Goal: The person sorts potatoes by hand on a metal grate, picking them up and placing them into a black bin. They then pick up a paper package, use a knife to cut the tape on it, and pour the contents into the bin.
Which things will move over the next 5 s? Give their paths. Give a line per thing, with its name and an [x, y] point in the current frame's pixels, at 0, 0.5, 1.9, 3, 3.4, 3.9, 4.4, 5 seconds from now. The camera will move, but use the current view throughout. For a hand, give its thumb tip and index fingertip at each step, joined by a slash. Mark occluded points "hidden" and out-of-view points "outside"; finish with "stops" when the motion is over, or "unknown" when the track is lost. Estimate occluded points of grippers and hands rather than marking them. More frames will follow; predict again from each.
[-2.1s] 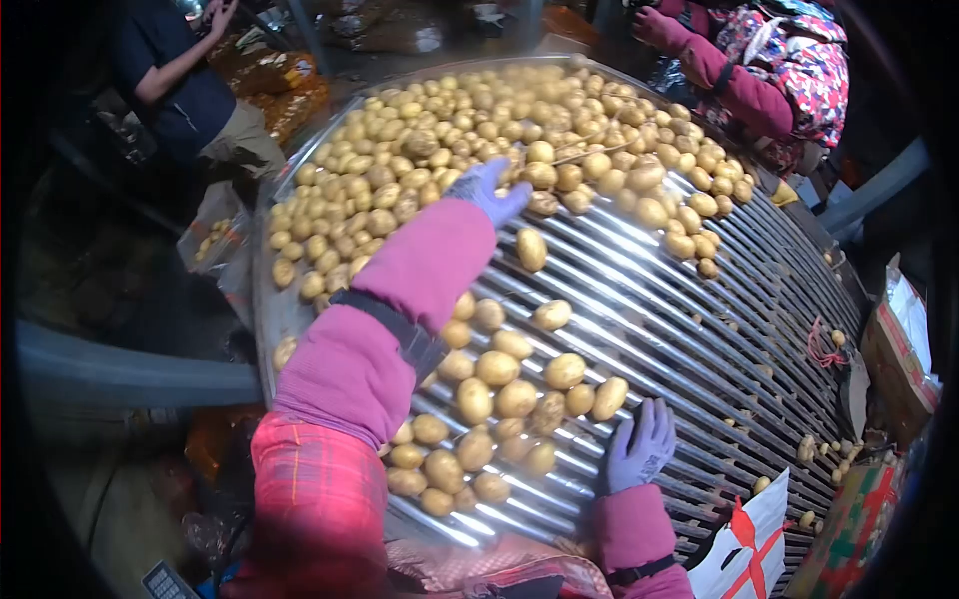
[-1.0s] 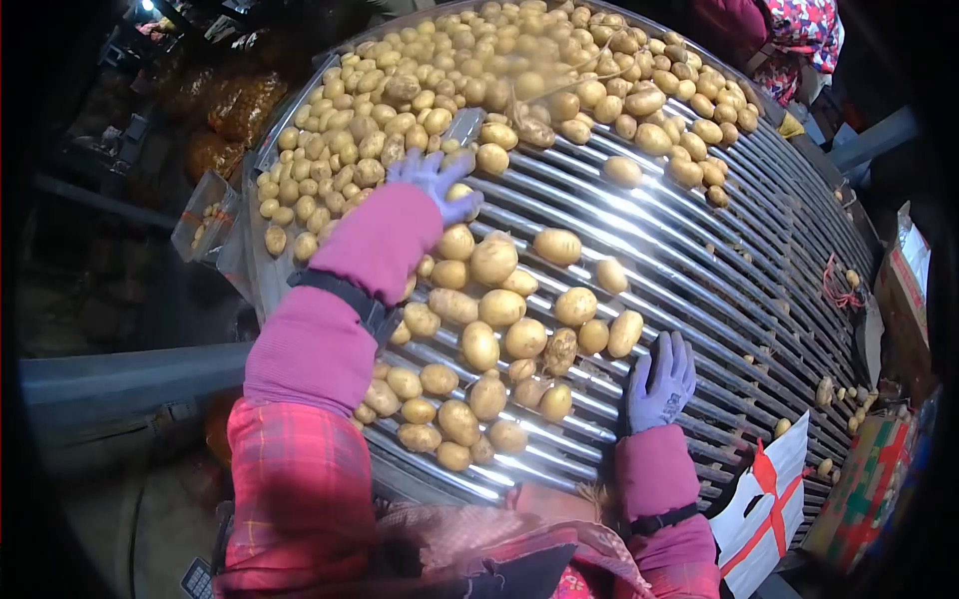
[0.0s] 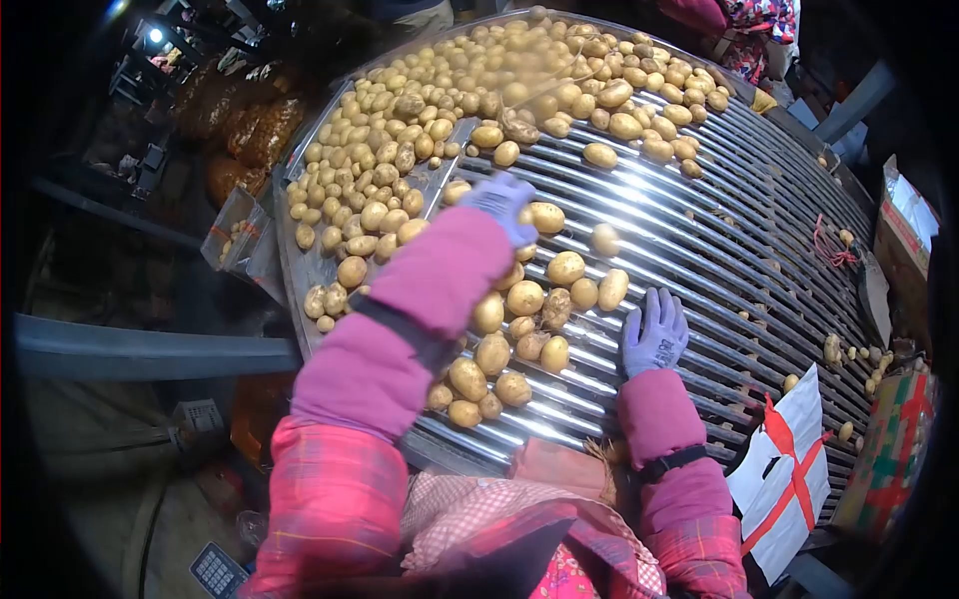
smooth oval yellow potato: [545, 217] [537, 193] [272, 431] [379, 388] [383, 391] [370, 396] [388, 392] [384, 399]
rough brownish potato: hidden hidden hidden [397, 258] [361, 350] [348, 375] [364, 361] [362, 365]
left hand: [527, 230]/[519, 193] [537, 198]/[546, 197] [250, 425]/[258, 413] [333, 365]/[368, 352] [331, 366]/[367, 340] [317, 369]/[358, 350] [331, 371]/[369, 345] [330, 371]/[370, 351]
right hand: [636, 313]/[653, 292] [636, 313]/[654, 291] [642, 304]/[657, 282] [393, 280]/[394, 245] [350, 316]/[349, 289] [384, 337]/[358, 309] [565, 383]/[566, 350] [604, 259]/[621, 235]

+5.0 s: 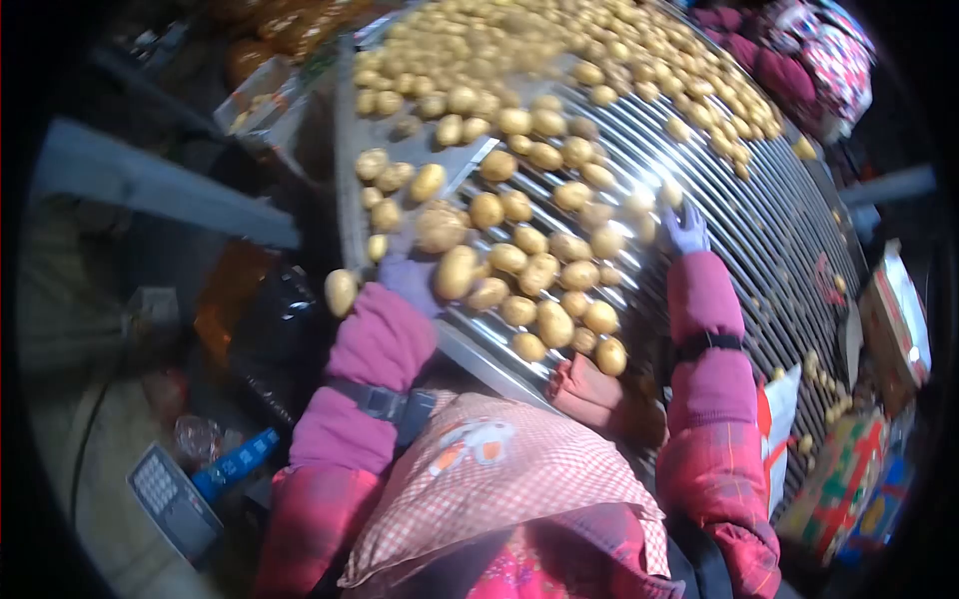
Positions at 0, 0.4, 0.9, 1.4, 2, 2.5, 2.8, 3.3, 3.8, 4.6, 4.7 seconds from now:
smooth oval yellow potato: [456, 271] [459, 268] [271, 352] [307, 375] hidden hidden hidden hidden hidden hidden hidden
rough brownish potato: [441, 228] [436, 235] [258, 312] hidden hidden hidden hidden hidden hidden hidden hidden
large yellow potato: [554, 323] [554, 323] [554, 323] [554, 323] [555, 321] [558, 301] [549, 304] [309, 367] hidden hidden hidden
round yellow potato: hidden hidden hidden hidden [607, 354] [607, 354] [607, 354] [607, 354] [615, 330] [429, 370] [364, 370]
small yellow potato: hidden hidden hidden hidden hidden hidden hidden hidden hidden [401, 400] [350, 401]
left hand: [402, 225]/[451, 216] [411, 243]/[447, 215] [234, 326]/[266, 310] [270, 357]/[260, 351] [545, 324]/[550, 305] [557, 292]/[565, 279] [522, 277]/[549, 275] [291, 355]/[303, 350] [502, 315]/[516, 300] [393, 361]/[427, 345] [332, 367]/[351, 350]
right hand: [662, 213]/[677, 199] [645, 274]/[655, 249] [580, 320]/[592, 286] [580, 320]/[594, 289] [660, 347]/[655, 337] [588, 325]/[597, 290] [577, 319]/[585, 274] [651, 393]/[661, 368] [603, 333]/[610, 305] [534, 227]/[535, 202] [594, 226]/[594, 208]

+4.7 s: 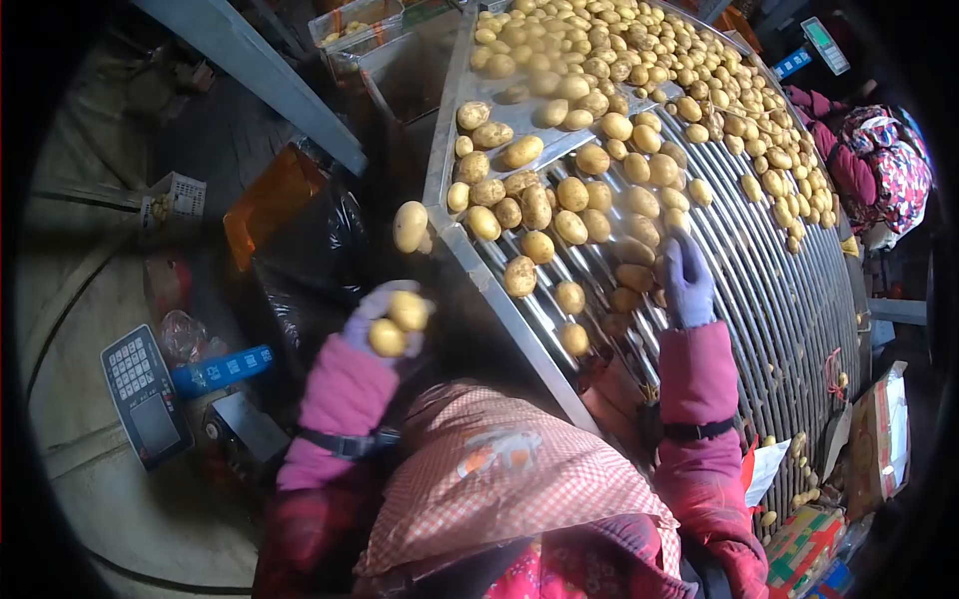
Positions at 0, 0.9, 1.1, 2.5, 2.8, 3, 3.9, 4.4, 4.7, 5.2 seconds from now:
handful of yellow potatoes: hidden hidden hidden [547, 289] [490, 287] [380, 297] hidden hidden hidden hidden
pair of yellow potatoes: hidden hidden hidden hidden hidden hidden hidden [572, 195] [597, 196] [334, 242]
left hand: [381, 295]/[405, 285] [590, 280]/[593, 282] [591, 286]/[600, 285] [543, 242]/[582, 264] [446, 227]/[501, 222] [340, 254]/[385, 252] [553, 216]/[542, 184] [578, 209]/[579, 164] [598, 215]/[600, 171] [344, 222]/[333, 205]
right hand: [670, 246]/[672, 230] [666, 278]/[674, 250] [665, 279]/[676, 255] [616, 250]/[633, 242] [667, 249]/[673, 232] [709, 280]/[715, 274] [726, 316]/[743, 313] stops

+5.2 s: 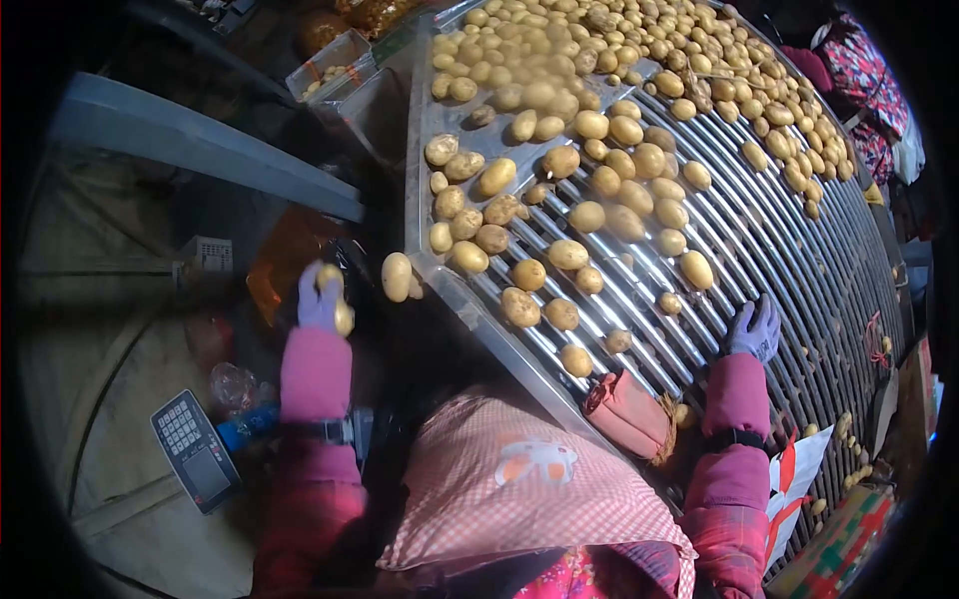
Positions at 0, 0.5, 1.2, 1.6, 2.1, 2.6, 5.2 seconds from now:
pair of yellow potatoes: hidden hidden [647, 206] [618, 186] [364, 339] hidden hidden
left hand: [339, 281]/[329, 265] [442, 180]/[432, 158] [641, 223]/[655, 192] [621, 198]/[614, 171] [338, 299]/[321, 291] [510, 149]/[484, 124] [328, 256]/[311, 245]

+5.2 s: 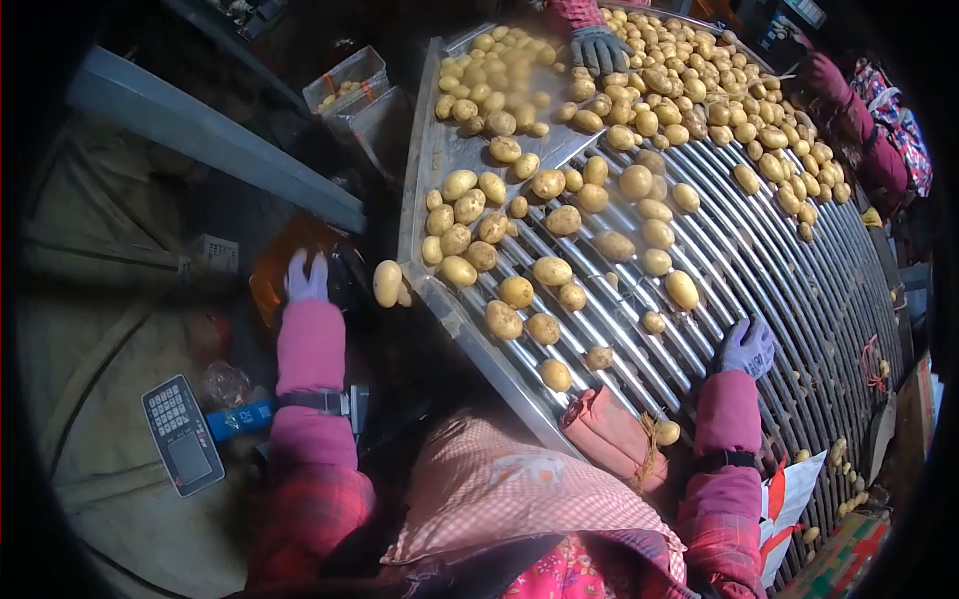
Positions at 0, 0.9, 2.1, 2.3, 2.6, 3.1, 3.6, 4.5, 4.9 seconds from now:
round golden potato: [551, 271] [563, 259] [583, 337] [575, 324] [551, 302] [574, 306] [392, 353] hidden hidden
oblong yellow potato: [682, 289] [682, 289] [650, 287] [564, 288] [524, 266] [549, 278] [343, 308] hidden hidden
pale yellow potato: [656, 232] [656, 232] [656, 232] [654, 229] [559, 253] [574, 263] [379, 314] hidden hidden
round yellow potato: [635, 181] [635, 181] [635, 181] [635, 181] [632, 181] [594, 211] [354, 344] hidden hidden
left hand: [327, 260]/[312, 249] [564, 244]/[582, 235] [571, 265]/[610, 282] [551, 254]/[589, 275] [516, 224]/[563, 224] [531, 247]/[564, 242] [360, 301]/[377, 293] [462, 240]/[450, 209] [541, 313]/[545, 274]
right hand: [743, 321]/[756, 316] [695, 308]/[717, 279] [661, 284]/[675, 255] [651, 234]/[670, 217] [633, 183]/[636, 162] [582, 216]/[586, 193] [686, 261]/[689, 241] [655, 332]/[650, 340] [701, 282]/[708, 265]

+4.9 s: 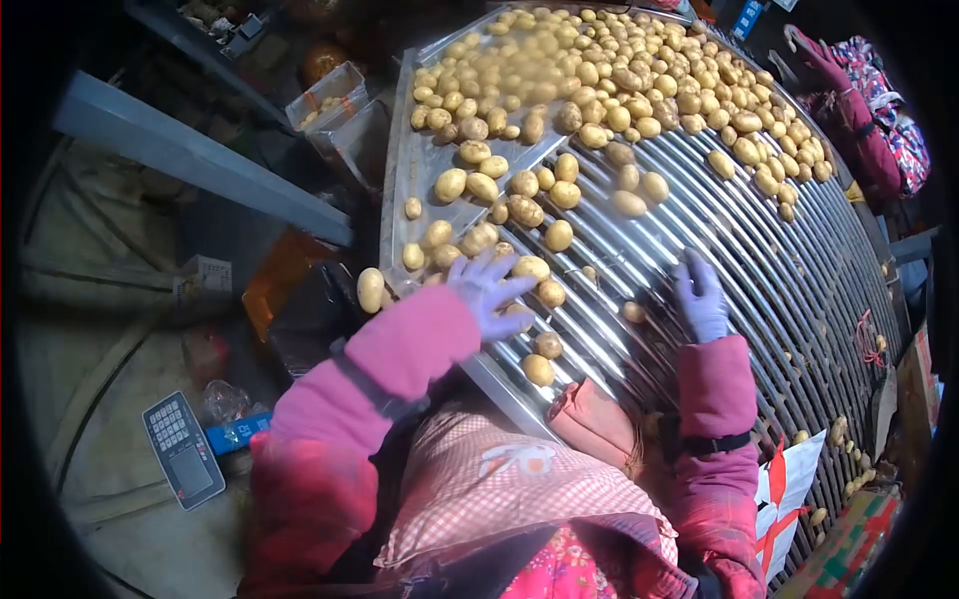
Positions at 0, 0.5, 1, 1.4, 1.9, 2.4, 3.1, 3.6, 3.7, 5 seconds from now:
small yellow potato: [557, 235] [554, 211] [357, 172] hidden hidden hidden hidden hidden hidden hidden
left hand: [518, 309]/[520, 272] [565, 245]/[567, 226] [345, 151]/[360, 151] [476, 152]/[457, 124] [502, 127]/[491, 103] [593, 106]/[588, 86] [667, 119]/[655, 102] [654, 162]/[662, 154] [643, 156]/[650, 146] [570, 315]/[589, 282]
right hand: [678, 268]/[685, 252] [695, 281]/[712, 264] [700, 280]/[714, 268] stops

